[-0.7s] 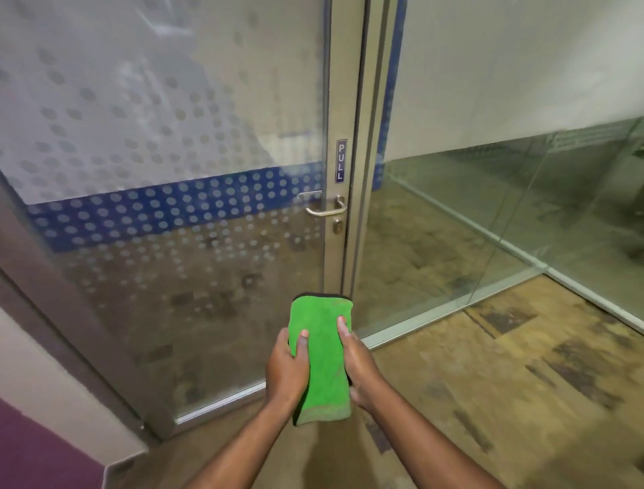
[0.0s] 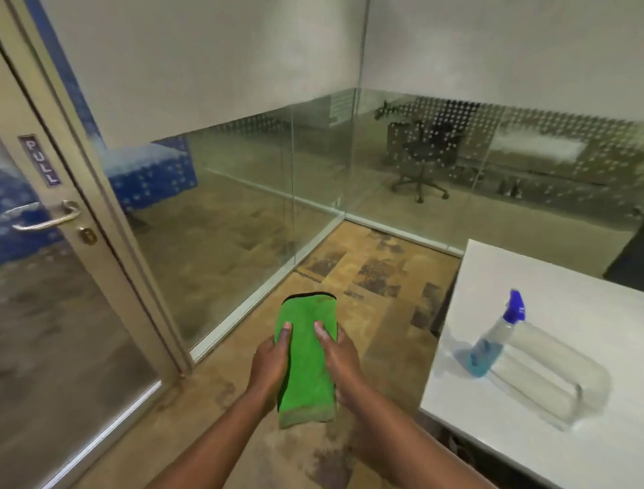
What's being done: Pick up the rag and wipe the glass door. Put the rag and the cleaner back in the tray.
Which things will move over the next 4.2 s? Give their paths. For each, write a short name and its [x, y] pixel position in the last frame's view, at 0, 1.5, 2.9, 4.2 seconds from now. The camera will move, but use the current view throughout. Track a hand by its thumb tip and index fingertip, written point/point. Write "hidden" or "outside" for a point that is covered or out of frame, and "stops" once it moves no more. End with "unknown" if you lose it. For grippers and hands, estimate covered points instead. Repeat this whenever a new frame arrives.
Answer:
green rag with black trim: [306, 358] [590, 360] [552, 373] [543, 379]
spray bottle with blue nozzle: [493, 341] [528, 318] [552, 305] [556, 344]
left hand: [289, 323]/[302, 337] [525, 318]/[506, 312] [525, 311]/[514, 305] [546, 355]/[530, 340]
right hand: [314, 322]/[312, 321] [610, 338]/[600, 348] [579, 377]/[571, 380] [555, 372]/[572, 379]

